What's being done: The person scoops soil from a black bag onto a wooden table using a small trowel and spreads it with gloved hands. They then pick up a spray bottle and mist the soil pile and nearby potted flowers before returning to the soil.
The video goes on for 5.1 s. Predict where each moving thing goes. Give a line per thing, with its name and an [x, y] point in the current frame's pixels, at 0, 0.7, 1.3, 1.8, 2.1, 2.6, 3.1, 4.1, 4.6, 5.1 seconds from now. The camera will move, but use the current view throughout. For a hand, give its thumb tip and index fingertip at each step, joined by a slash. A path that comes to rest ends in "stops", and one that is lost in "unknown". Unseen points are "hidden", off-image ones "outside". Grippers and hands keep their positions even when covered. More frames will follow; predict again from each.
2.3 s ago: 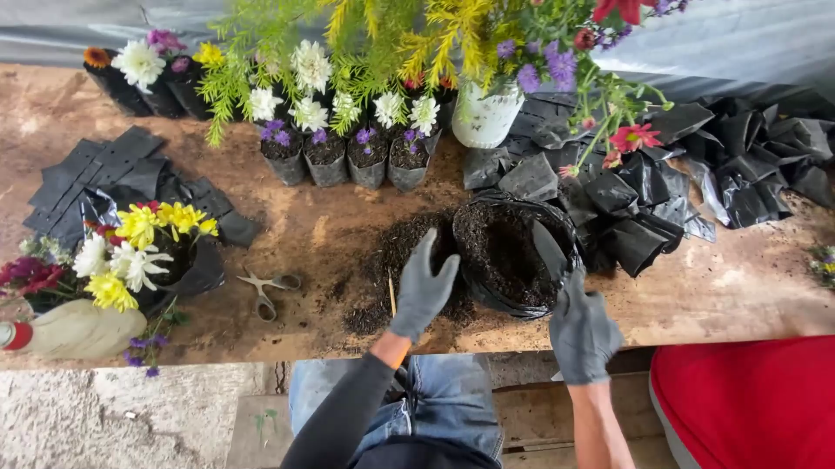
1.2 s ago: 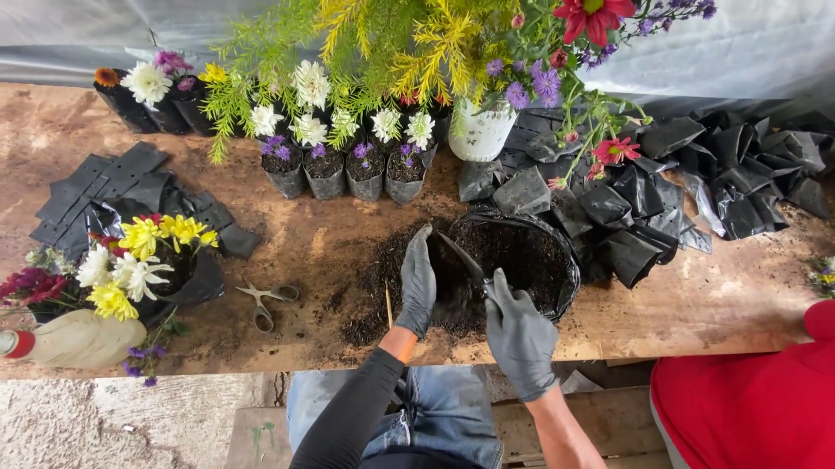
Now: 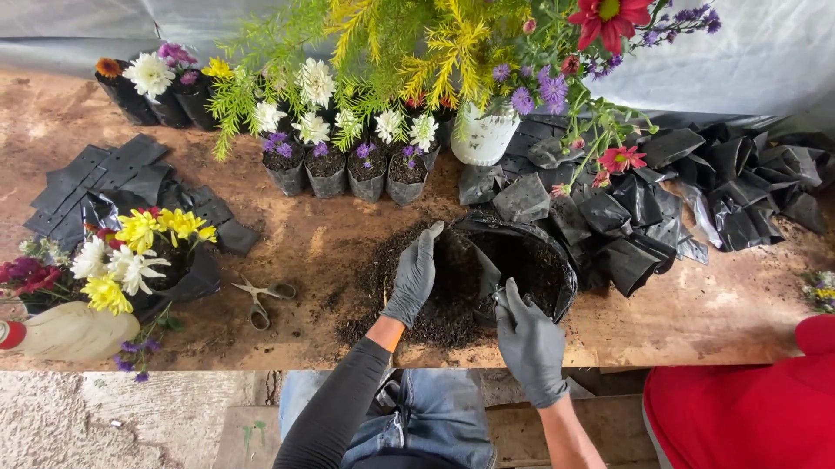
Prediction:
small black trowel: [489, 276] [534, 303] [518, 298] [506, 288] [482, 280] [483, 275] [547, 250] [618, 214] [584, 299] [503, 298]
black plastic bag of soil: [519, 266] [517, 272] [513, 276] [516, 270] [514, 269] [514, 269] [504, 273] [533, 249] [546, 254] [546, 254]
pile of dark soil: [424, 297] [420, 280] [420, 280] [420, 280] [420, 280] [418, 278] [435, 298] [435, 298] [432, 291] [433, 287]
left hand: [427, 234]/[442, 222] [487, 326]/[453, 288] [496, 338]/[451, 302] [481, 329]/[451, 303] [469, 330]/[446, 306] [418, 331]/[404, 304] [465, 246]/[454, 218] [491, 217]/[483, 223] [452, 214]/[454, 199] [442, 199]/[463, 216]
right hand: [500, 308]/[510, 281] [543, 336]/[552, 312] [529, 326]/[536, 302] [504, 315]/[512, 303] [483, 319]/[494, 294] [496, 315]/[512, 286] [530, 281]/[544, 281] [578, 253]/[596, 244] [575, 335]/[583, 333] [515, 335]/[526, 314]

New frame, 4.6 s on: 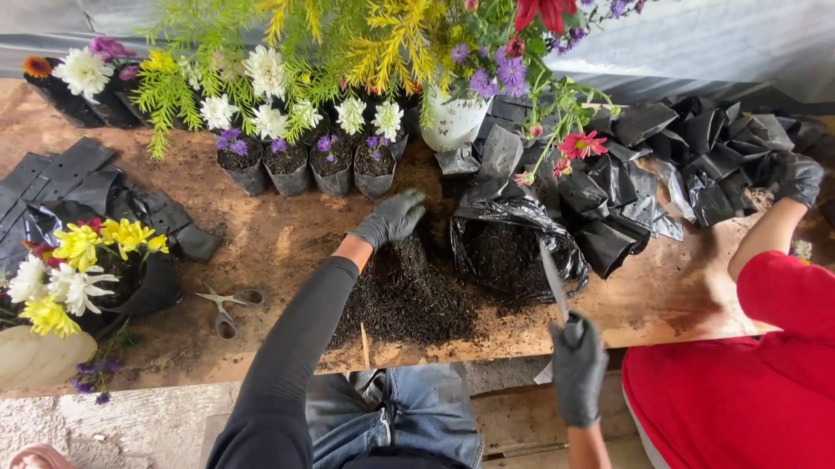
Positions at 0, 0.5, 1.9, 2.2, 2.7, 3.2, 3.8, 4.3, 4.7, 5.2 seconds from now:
small black trowel: [558, 289] [478, 294] [423, 226] [394, 245] [377, 236] [395, 220] [435, 263] [488, 274] stops
thin wooden stick: [364, 344] [364, 344] hidden [330, 321] [268, 302] [262, 293] [256, 311] stops
left hand: [423, 209]/[425, 192] [408, 196]/[433, 211] [373, 334]/[360, 327] [324, 342]/[326, 344] [249, 335]/[252, 328] [280, 325]/[270, 305] [381, 263]/[369, 242] [444, 265]/[445, 249] [391, 284]/[361, 257] [435, 269]/[406, 242]
right hand: [551, 326]/[559, 323] [491, 330]/[502, 307] [446, 236]/[437, 211] [424, 250]/[409, 232] [397, 237]/[387, 219] [417, 225]/[411, 206] [468, 273]/[453, 250] [508, 311]/[518, 287] [503, 309]/[519, 287] [498, 309]/[514, 286]

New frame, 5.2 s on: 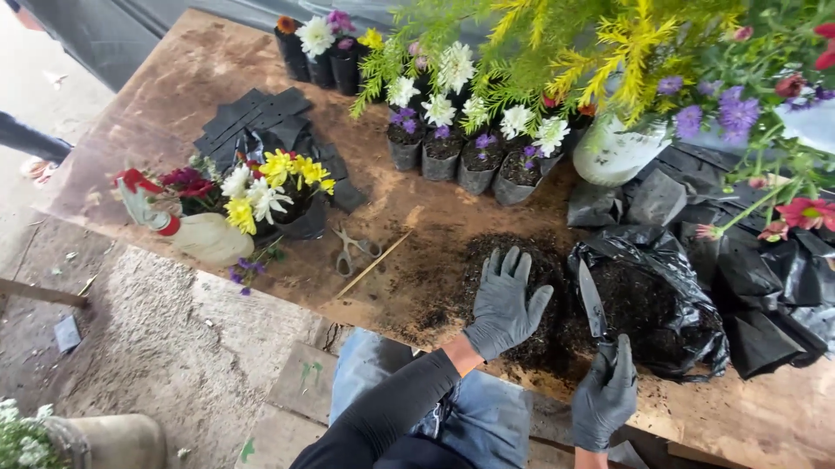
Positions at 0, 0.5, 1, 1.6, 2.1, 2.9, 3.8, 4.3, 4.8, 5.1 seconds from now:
small black trowel: [595, 313] [600, 318] [604, 321] [609, 323] [610, 319] [618, 310] [618, 312] [621, 318] stops
pile of dark soil: [514, 297] [513, 299] [521, 307] [518, 315] [518, 302] [535, 306] [535, 307] [536, 310] [532, 300] [531, 304]
left hand: [550, 289]/[525, 254] [559, 287]/[558, 280] [537, 245]/[541, 230] [565, 309]/[572, 295] [471, 316]/[442, 272] [508, 300]/[501, 260] [505, 294]/[501, 262] [492, 286]/[495, 266] [507, 267]/[511, 252] [536, 281]/[544, 260]
right hand: [600, 356]/[627, 340] [606, 361]/[633, 346] [608, 366]/[632, 351] [611, 368]/[636, 356] [608, 365]/[634, 350] [627, 340]/[646, 335] [593, 348]/[594, 347] [584, 378]/[584, 357] [558, 309]/[575, 300] [544, 288]/[562, 279]

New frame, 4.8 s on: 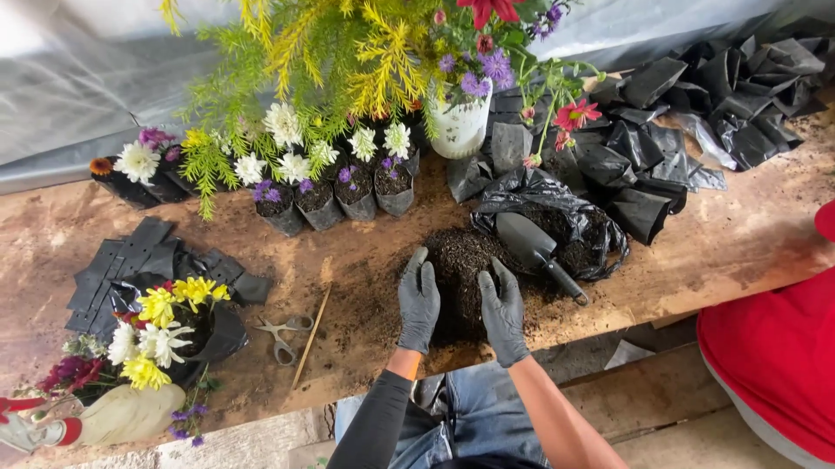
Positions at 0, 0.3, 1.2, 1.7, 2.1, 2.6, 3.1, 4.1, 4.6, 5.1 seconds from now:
pile of dark soil: [462, 280] [462, 283] [459, 294] [460, 286] [454, 291] [452, 299] [453, 285] [454, 294] stops
left hand: [427, 265]/[424, 250] [456, 262]/[453, 241] [435, 257]/[442, 234] [446, 228]/[451, 219] [470, 246]/[469, 228] [449, 243]/[466, 222] [411, 262]/[400, 245] [443, 235]/[443, 226] [421, 246]/[422, 245] [424, 257]/[430, 245]
right hand: [482, 275]/[493, 260] [464, 265]/[473, 249] [453, 246]/[446, 241] [461, 354]/[497, 277] [440, 308]/[473, 254] [473, 261]/[456, 235] [495, 277]/[499, 258] [451, 234]/[451, 230] [454, 255]/[440, 232] [450, 263]/[449, 256]

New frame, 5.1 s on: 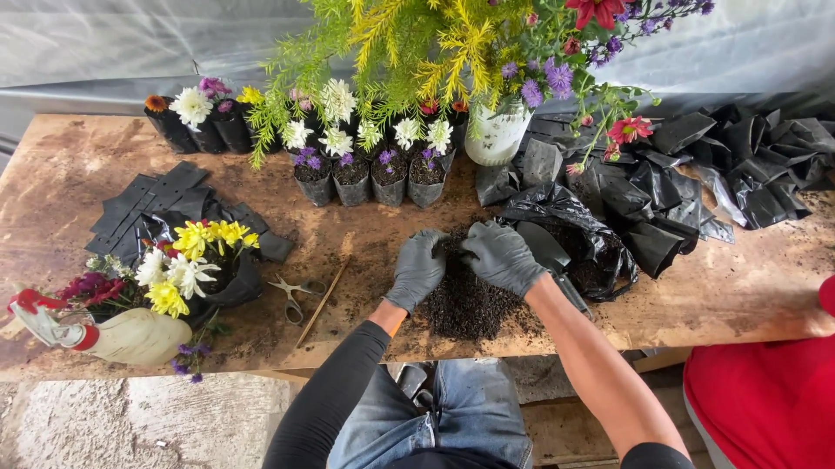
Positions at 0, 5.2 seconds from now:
spray bottle with red trigger: [128, 337] [558, 338]
right hand: [467, 258]/[467, 252] [604, 287]/[602, 262]

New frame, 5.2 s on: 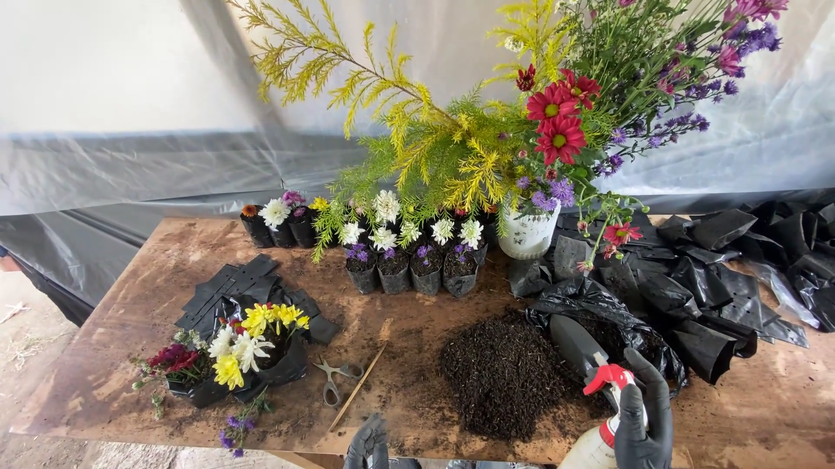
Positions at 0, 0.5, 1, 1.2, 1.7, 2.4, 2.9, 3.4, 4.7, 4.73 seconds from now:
spray bottle with red trigger: [595, 446] [595, 443] [574, 441] [566, 432] [557, 422] [518, 400] [492, 390] [466, 372] [450, 364] [450, 363]
right hand: [631, 387]/[630, 359] [625, 382]/[627, 360] [595, 375]/[592, 354] [586, 366]/[583, 338] [569, 354]/[568, 333] [518, 332]/[518, 315] [489, 320]/[488, 306] [458, 303]/[460, 288] [436, 293]/[437, 285] [436, 291]/[436, 288]

